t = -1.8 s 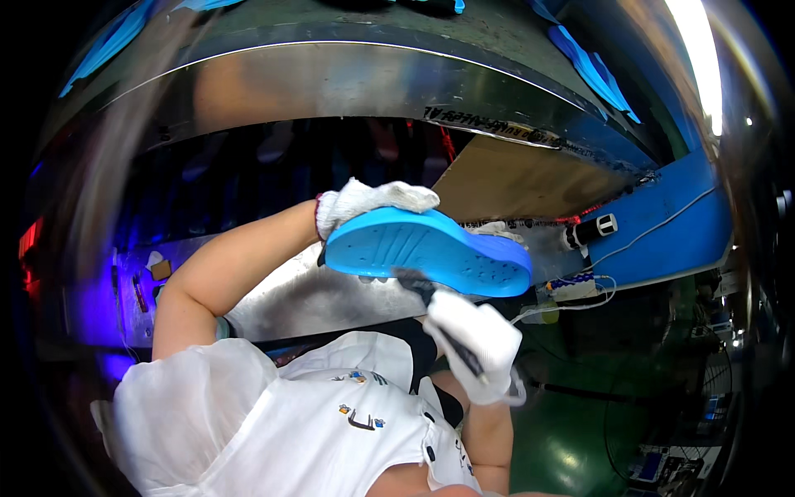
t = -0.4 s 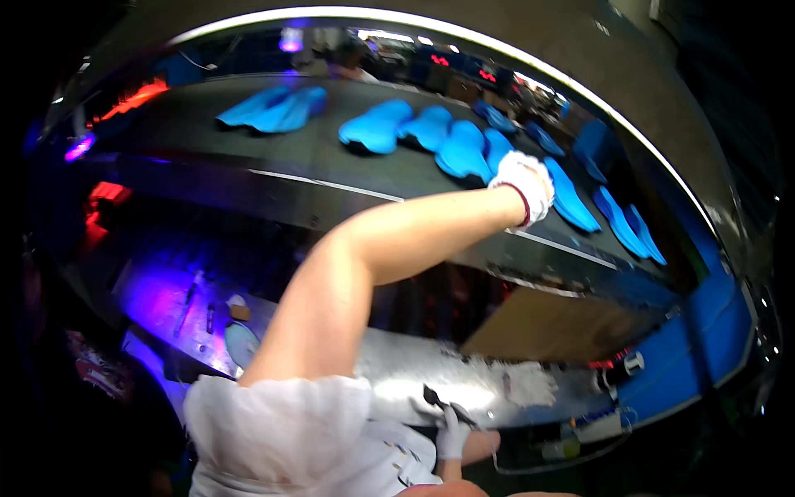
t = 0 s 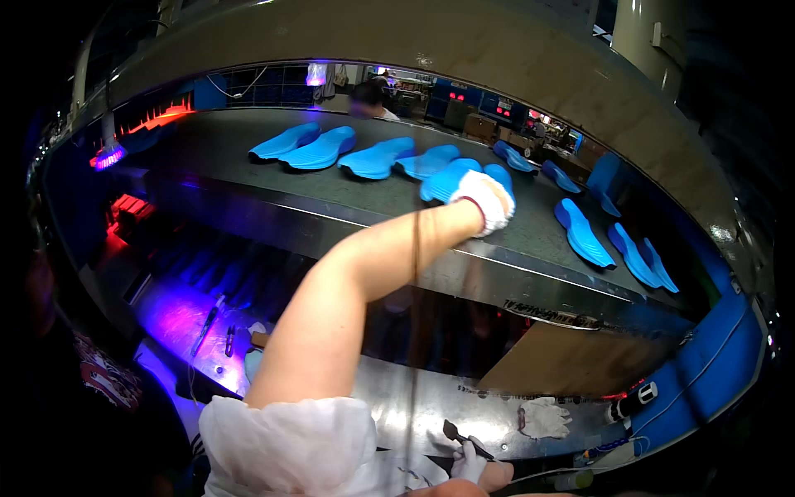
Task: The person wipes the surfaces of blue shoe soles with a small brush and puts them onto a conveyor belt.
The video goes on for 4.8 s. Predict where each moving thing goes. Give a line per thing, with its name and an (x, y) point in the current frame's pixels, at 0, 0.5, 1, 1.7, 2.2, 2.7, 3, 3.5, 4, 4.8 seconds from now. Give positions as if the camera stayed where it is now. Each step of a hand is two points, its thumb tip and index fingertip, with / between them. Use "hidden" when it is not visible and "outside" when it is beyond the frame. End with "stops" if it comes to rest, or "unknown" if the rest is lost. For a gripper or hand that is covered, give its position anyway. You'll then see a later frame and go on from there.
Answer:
small black brush with tube: (466, 441) (462, 438) (459, 438) (455, 440) (452, 439) (452, 441) (451, 439) stops
blue shoe sole: (498, 184) (485, 178) (507, 187) (490, 189) (489, 184) (494, 197) (497, 206) (497, 194) (496, 189) (499, 187)
left hand: (493, 213)/(487, 209) (476, 208)/(479, 199) (505, 214)/(511, 207) (516, 233)/(505, 223) (510, 235)/(501, 225) (531, 219)/(521, 206) (530, 183)/(531, 139) (507, 240)/(495, 221) (505, 227)/(498, 212) (506, 216)/(506, 207)
right hand: (466, 440)/(470, 433) (464, 440)/(466, 434) (460, 439)/(464, 433) (458, 441)/(460, 435) (456, 438)/(457, 433) (455, 443)/(458, 437) (457, 441)/(459, 435) (458, 439)/(460, 434) (451, 441)/(454, 435) (452, 439)/(453, 434)

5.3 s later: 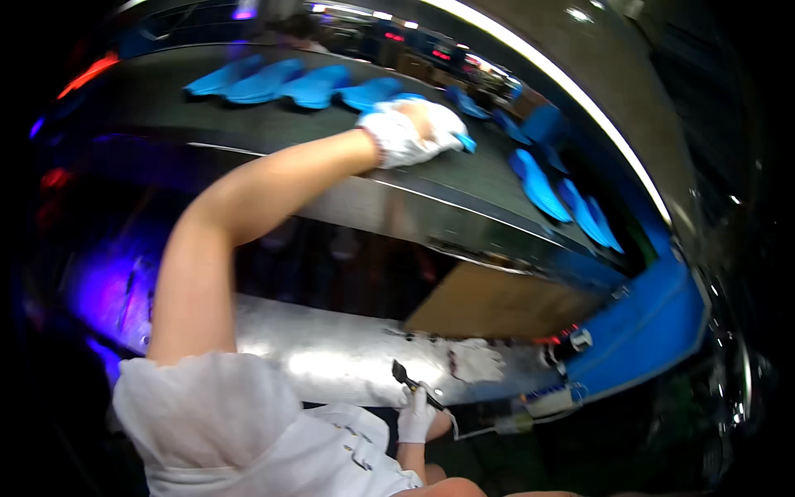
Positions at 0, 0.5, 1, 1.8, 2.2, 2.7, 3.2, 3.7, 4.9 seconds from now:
small black brush with tube: (416, 386) (478, 388) (468, 389) (454, 389) (412, 409) (393, 423) (381, 411) (399, 422) (451, 432)
blue shoe sole: (435, 121) (414, 335) (396, 366) (437, 369) (432, 362) (432, 351) (434, 383) (428, 383) (439, 335)
left hand: (453, 146)/(450, 139) (367, 405)/(379, 400) (364, 342)/(383, 376) (401, 354)/(434, 373) (402, 355)/(430, 367) (397, 329)/(440, 359) (422, 346)/(438, 360) (435, 356)/(440, 366) (414, 283)/(429, 305)
right hand: (417, 391)/(419, 384) (479, 393)/(483, 385) (474, 395)/(475, 388) (442, 391)/(456, 385) (415, 407)/(424, 399) (395, 417)/(407, 410) (382, 417)/(385, 405) (401, 425)/(402, 409) (438, 443)/(460, 429)

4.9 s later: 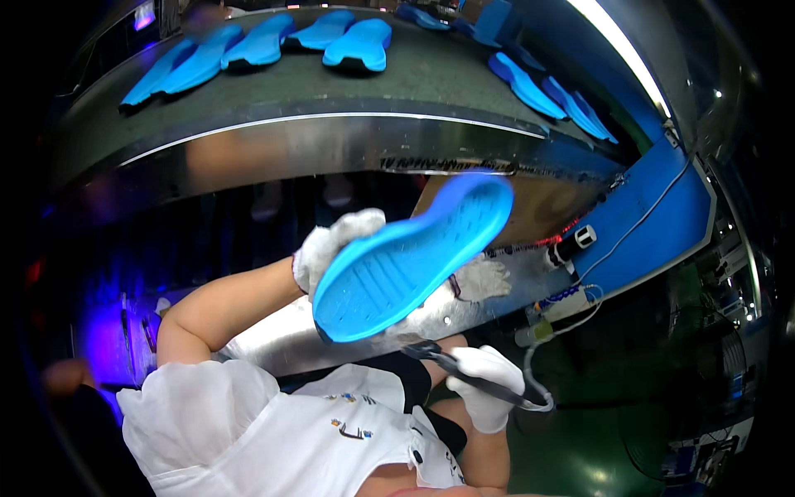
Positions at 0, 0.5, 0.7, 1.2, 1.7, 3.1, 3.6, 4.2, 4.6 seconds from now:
small black brush with tube: (453, 365) (454, 352) (450, 347) (487, 338) (473, 335) (392, 360) (380, 365) (392, 356) (389, 373)
blue shoe sole: (412, 258) (389, 65) (381, 9) stops
blue shoe sole: (359, 45) (359, 45) (359, 45) (396, 243) (393, 300) (417, 283) (406, 274) (417, 312) (412, 310)
left hand: (373, 207)/(398, 227) (389, 56)/(383, 38) (342, 80)/(335, 72) (378, 357)/(386, 349) (350, 278)/(391, 298) (363, 279)/(425, 298) (347, 245)/(420, 268) (395, 263)/(410, 279) (405, 263)/(422, 253)
right hand: (443, 379)/(461, 361) (445, 360)/(456, 344) (444, 355)/(455, 339) (487, 342)/(493, 331) (480, 336)/(480, 330) (391, 358)/(399, 346) (375, 369)/(380, 355) (383, 362)/(382, 345) (392, 375)/(385, 360)

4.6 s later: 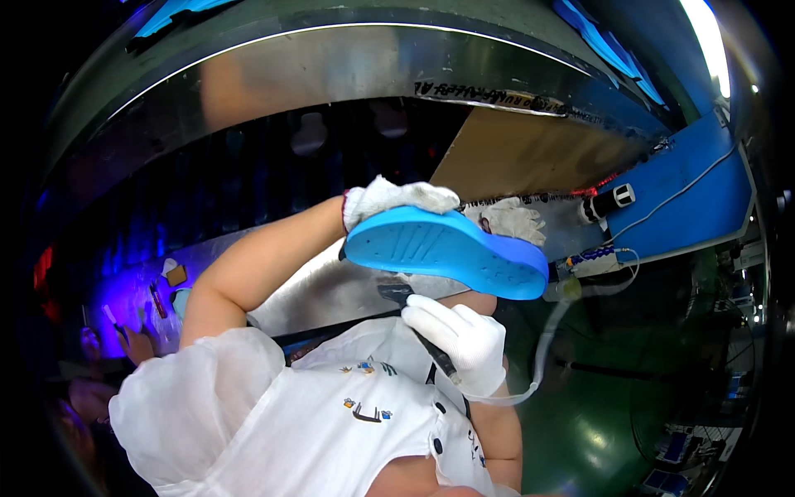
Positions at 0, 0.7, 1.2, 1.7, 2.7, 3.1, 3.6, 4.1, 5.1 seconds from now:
small black brush with tube: (422, 329) (455, 321) (495, 336) (516, 306) (542, 299) (464, 277) (458, 266) (461, 267) (479, 270)
blue shoe sole: (445, 253) (429, 229) (435, 209) (546, 5) stops
blue shoe sole: outside outside outside outside (425, 105) (425, 255) (435, 250) (435, 254) (436, 262)
left hand: (442, 200)/(459, 191) (427, 170)/(428, 182) (404, 136)/(434, 178) (603, 125)/(610, 108) (416, 277)/(413, 272) (400, 308)/(400, 297) (413, 299)/(411, 293) (418, 302)/(418, 296) (394, 262)/(389, 241)
right hand: (425, 332)/(418, 315) (457, 329)/(447, 311) (478, 334)/(491, 322) (514, 313)/(524, 295) (544, 300)/(548, 288) (466, 282)/(469, 272) (449, 273)/(448, 269) (472, 271)/(466, 266) (489, 280)/(485, 267)

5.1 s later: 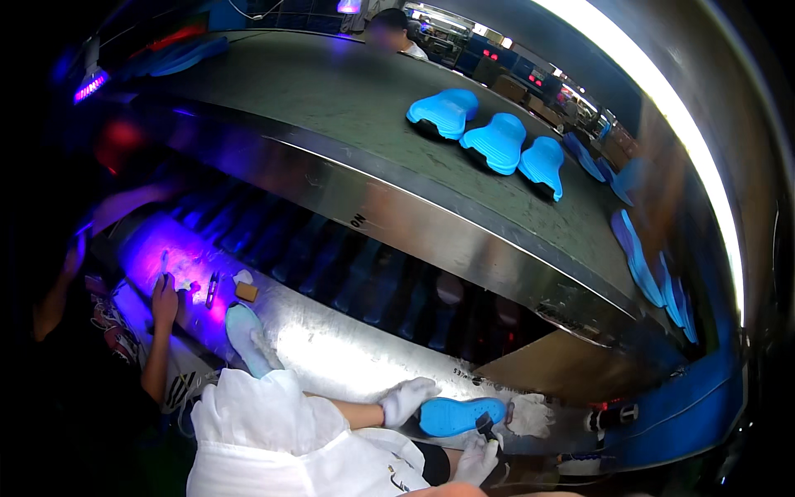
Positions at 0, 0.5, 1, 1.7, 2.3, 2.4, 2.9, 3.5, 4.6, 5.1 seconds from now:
small black brush with tube: (489, 435) (490, 439) (502, 444) (495, 444) (508, 441) (469, 454) (461, 452) (475, 445) (481, 461) (495, 480)
blue shoe sole: (462, 415) (477, 417) (474, 407) (490, 400) (488, 385) (490, 385) (498, 392) (496, 408) (485, 402) (490, 393)
left hand: (433, 400)/(435, 382) (468, 396)/(475, 429) (455, 386)/(481, 428) (466, 383)/(504, 403) (463, 369)/(493, 398) (467, 370)/(498, 397) (487, 353)/(506, 389) (497, 368)/(504, 393) (510, 371)/(504, 378) (517, 364)/(518, 383)
right hand: (494, 444)/(495, 434) (496, 447)/(499, 436) (504, 448)/(506, 440) (486, 444)/(504, 436) (497, 438)/(511, 432) (462, 449)/(477, 447) (455, 452)/(466, 443) (454, 453)/(467, 441) (482, 468)/(487, 452) (480, 479)/(497, 470)

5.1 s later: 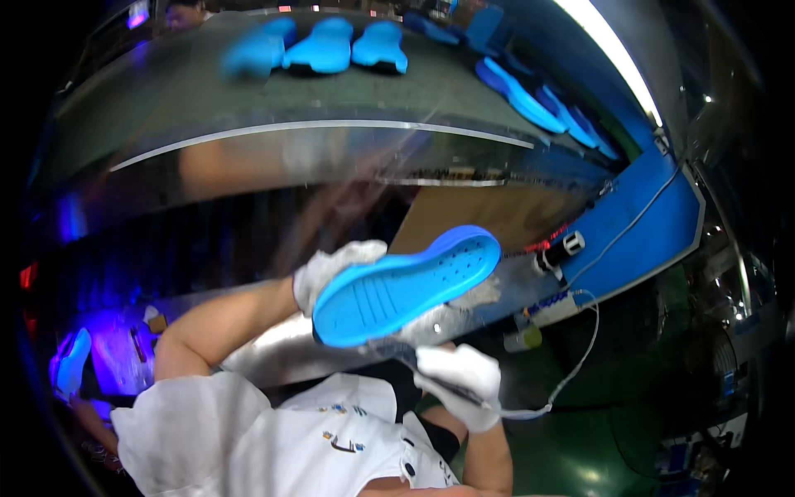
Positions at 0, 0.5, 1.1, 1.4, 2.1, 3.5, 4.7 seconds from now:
small black brush with tube: (435, 376) (469, 354) (450, 352) (442, 349) (438, 351) (459, 352) (436, 360)
blue shoe sole: (405, 287) (419, 24) (419, 24) (419, 24) (419, 24) (419, 24) hidden
blue shoe sole: (379, 46) (379, 46) (383, 35) (419, 38) (465, 45) (418, 321) (435, 305)
left hand: (380, 247)/(407, 265) (490, 89)/(488, 75) (375, 62)/(371, 62) (453, 80)/(448, 76) (476, 88)/(469, 88) (384, 301)/(425, 329) (383, 286)/(434, 305)
right hand: (422, 382)/(428, 365) (459, 359)/(471, 344) (442, 360)/(450, 342) (432, 356)/(438, 340) (431, 357)/(436, 344) (460, 349)/(463, 344) (427, 365)/(439, 353)

